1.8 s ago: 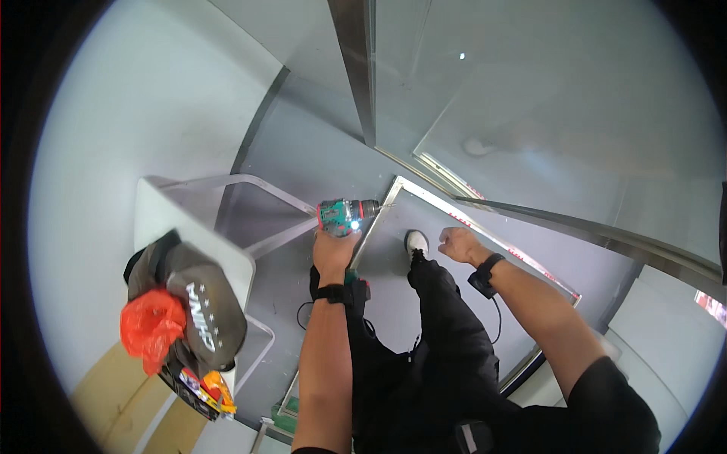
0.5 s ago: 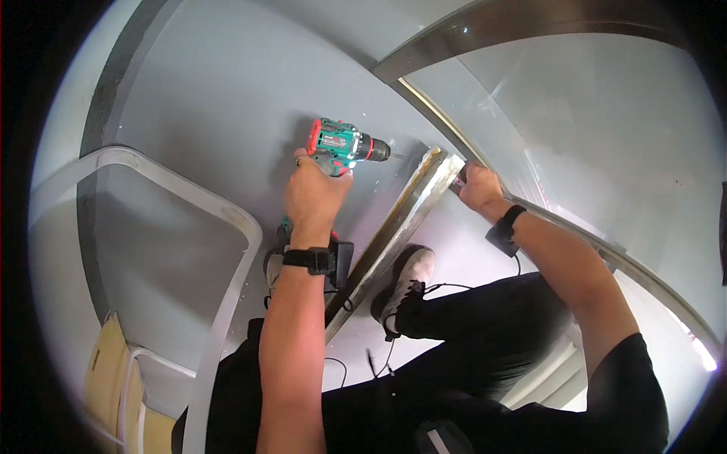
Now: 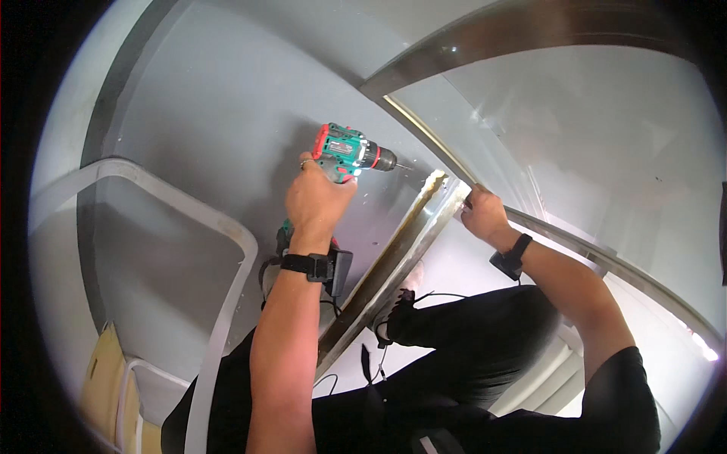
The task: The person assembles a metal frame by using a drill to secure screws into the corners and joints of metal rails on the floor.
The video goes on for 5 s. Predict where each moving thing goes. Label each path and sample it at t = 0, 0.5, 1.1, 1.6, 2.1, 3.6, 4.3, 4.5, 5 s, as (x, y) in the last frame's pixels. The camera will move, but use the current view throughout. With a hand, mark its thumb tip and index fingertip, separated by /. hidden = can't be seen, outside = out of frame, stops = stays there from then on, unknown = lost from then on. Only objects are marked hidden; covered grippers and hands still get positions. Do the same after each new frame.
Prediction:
teal and red cordless drill: (344, 152) (386, 150) (397, 146) (391, 148) (389, 141) (386, 141) (393, 135) stops
left hand: (347, 179)/(308, 160) (385, 175)/(351, 149) (386, 170)/(361, 140) (383, 174)/(355, 147) (378, 168)/(350, 138) (379, 170)/(347, 139) (381, 162)/(357, 132) stops
right hand: (464, 208)/(467, 197) (469, 209)/(473, 198) (462, 204)/(463, 185) stops

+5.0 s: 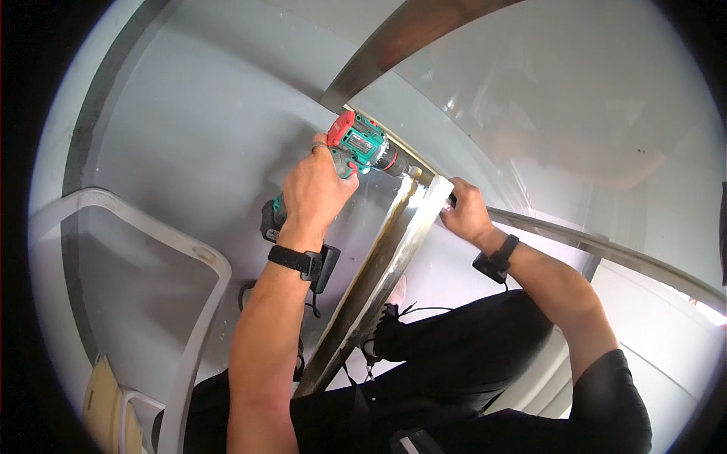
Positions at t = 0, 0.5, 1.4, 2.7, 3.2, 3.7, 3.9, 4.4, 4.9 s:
teal and red cordless drill: (358, 144) (353, 149) (354, 142) (351, 143) (353, 142) (356, 141) (355, 140) (354, 140) (343, 144)
left hand: (350, 175)/(324, 147) (348, 180)/(319, 149) (348, 173)/(321, 142) (351, 179)/(311, 149) (348, 177)/(314, 146) (348, 175)/(320, 144) (348, 176)/(317, 145) (346, 171)/(320, 141) (337, 173)/(307, 146)

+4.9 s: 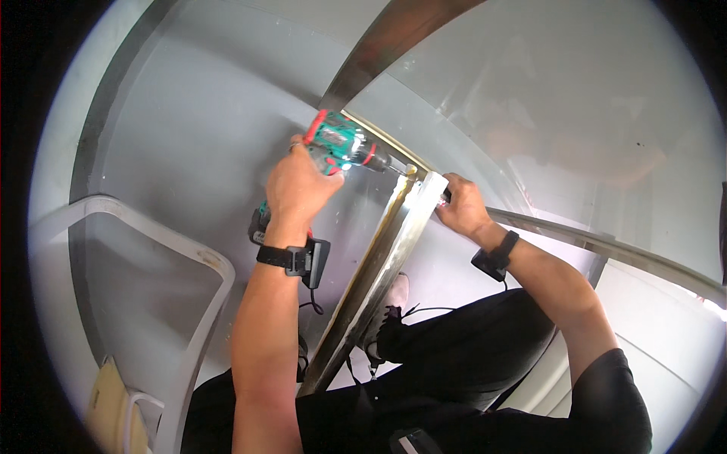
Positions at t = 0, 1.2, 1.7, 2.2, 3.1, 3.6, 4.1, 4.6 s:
teal and red cordless drill: (336, 143) (365, 170) (364, 204) (423, 198) (392, 161) (344, 173) (294, 176) (280, 205)
rectangular metal frame: (373, 276) (408, 276) hidden hidden (421, 279) (394, 271) (391, 278) (408, 300)
left hand: (332, 173)/(301, 147) (358, 205)/(324, 159) (356, 214)/(320, 163) (398, 214)/(365, 154) (360, 215)/(336, 150) (335, 204)/(309, 165) (320, 209)/(299, 196) (311, 246)/(293, 230)
right hand: (434, 198)/(437, 183) (458, 220)/(470, 200) (454, 240)/(465, 220) (482, 227)/(492, 212) (455, 222)/(465, 210) (450, 225)/(455, 206) (449, 233)/(444, 193) (466, 237)/(466, 207)

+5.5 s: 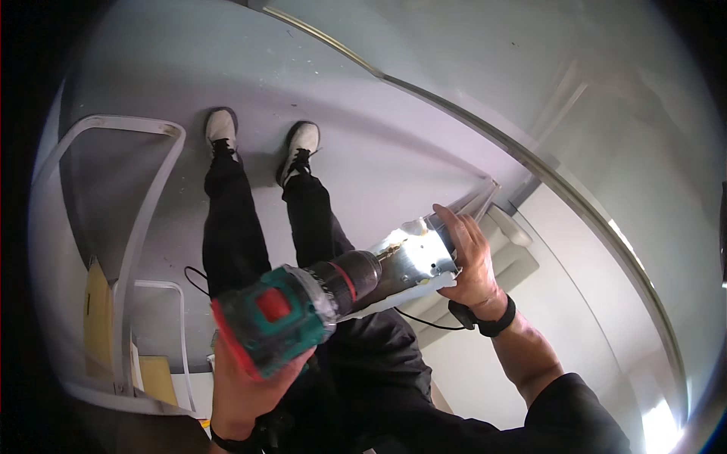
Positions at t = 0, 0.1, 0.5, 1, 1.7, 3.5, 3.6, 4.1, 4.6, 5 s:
teal and red cordless drill: (290, 312) (320, 317) (354, 345) (363, 353) (364, 361) (373, 348) (374, 349) (368, 349) (346, 356) (238, 253)
rectangular metal frame: (398, 270) (405, 269) (375, 279) (375, 277) (375, 279) (381, 282) (382, 281) (384, 281) (374, 274) (333, 220)
left hand: (311, 356)/(279, 313) (325, 361)/(299, 313) (355, 376)/(336, 327) (364, 375)/(337, 335) (282, 349)/(294, 319) (347, 341)/(346, 311) (347, 342)/(346, 310) (346, 340)/(341, 309) (328, 343)/(323, 315) (244, 264)/(226, 242)
right hand: (427, 266)/(435, 206) (426, 272)/(438, 206) (419, 287)/(440, 208) (428, 278)/(442, 206) (428, 282)/(443, 209) (421, 292)/(434, 218) (421, 291)/(436, 217) (424, 286)/(435, 218) (430, 275)/(431, 208) (385, 195)/(388, 146)

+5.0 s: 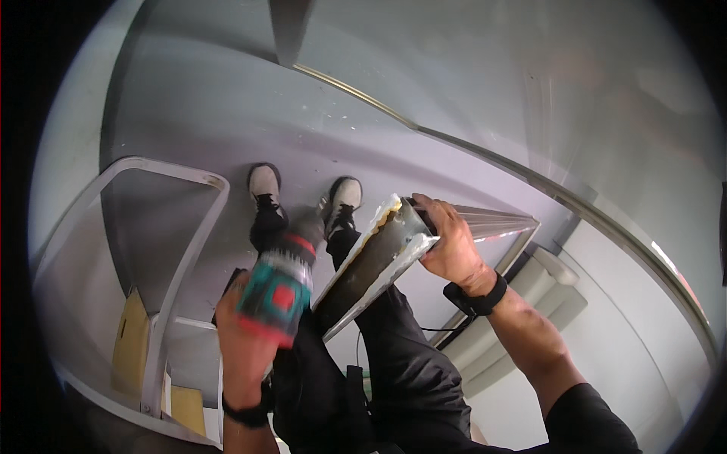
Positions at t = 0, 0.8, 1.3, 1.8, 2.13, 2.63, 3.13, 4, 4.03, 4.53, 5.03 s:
teal and red cordless drill: (278, 291) (270, 151) (274, 140) (274, 140) (274, 140) (274, 140) (274, 140) (274, 140) (274, 140) (278, 142) (263, 132)
rectangular metal frame: (370, 267) (316, 208) (307, 195) (311, 189) (312, 189) (312, 188) (316, 186) (319, 186) (318, 187) (320, 182) (323, 193)
left hand: (283, 302)/(268, 282) (271, 173)/(258, 153) (322, 136)/(328, 125) (331, 136)/(337, 129) (329, 134)/(335, 129) (330, 132)/(335, 127) (334, 118)/(339, 121) (345, 121)/(347, 124) (343, 121)/(345, 123) (287, 161)/(273, 135) (275, 149)/(261, 129)
right hand: (418, 242)/(417, 195) (364, 155)/(360, 129) (344, 141)/(344, 124) (348, 142)/(347, 122) (350, 145)/(348, 125) (363, 147)/(362, 129) (364, 139)/(361, 124) (366, 145)/(367, 129) (365, 144)/(366, 128) (361, 141)/(362, 127) (375, 153)/(368, 133)

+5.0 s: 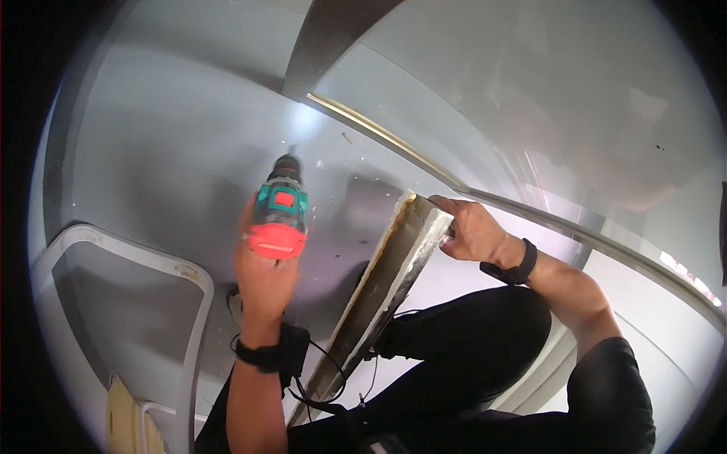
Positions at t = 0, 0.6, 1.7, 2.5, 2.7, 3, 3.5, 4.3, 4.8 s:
teal and red cordless drill: (279, 213) (326, 219) (340, 210) (335, 205) (333, 205) (331, 209) (289, 179) (294, 192) (294, 192)
rectangular metal frame: (373, 297) (376, 294) (378, 293) (377, 294) (377, 293) (376, 293) (372, 291) (376, 300) (359, 281)
left hand: (296, 235)/(270, 201) (337, 266)/(332, 226) (340, 247)/(340, 212) (341, 249)/(340, 224) (339, 248)/(338, 222) (337, 251)/(336, 225) (276, 216)/(268, 163) (410, 213)/(410, 207) (351, 223)/(339, 215)
right hand: (447, 237)/(434, 206) (443, 234)/(434, 209) (444, 236)/(432, 203) (446, 235)/(430, 205) (448, 235)/(428, 205) (446, 235)/(428, 205) (441, 234)/(432, 211) (438, 231)/(427, 206) (421, 217)/(419, 197)

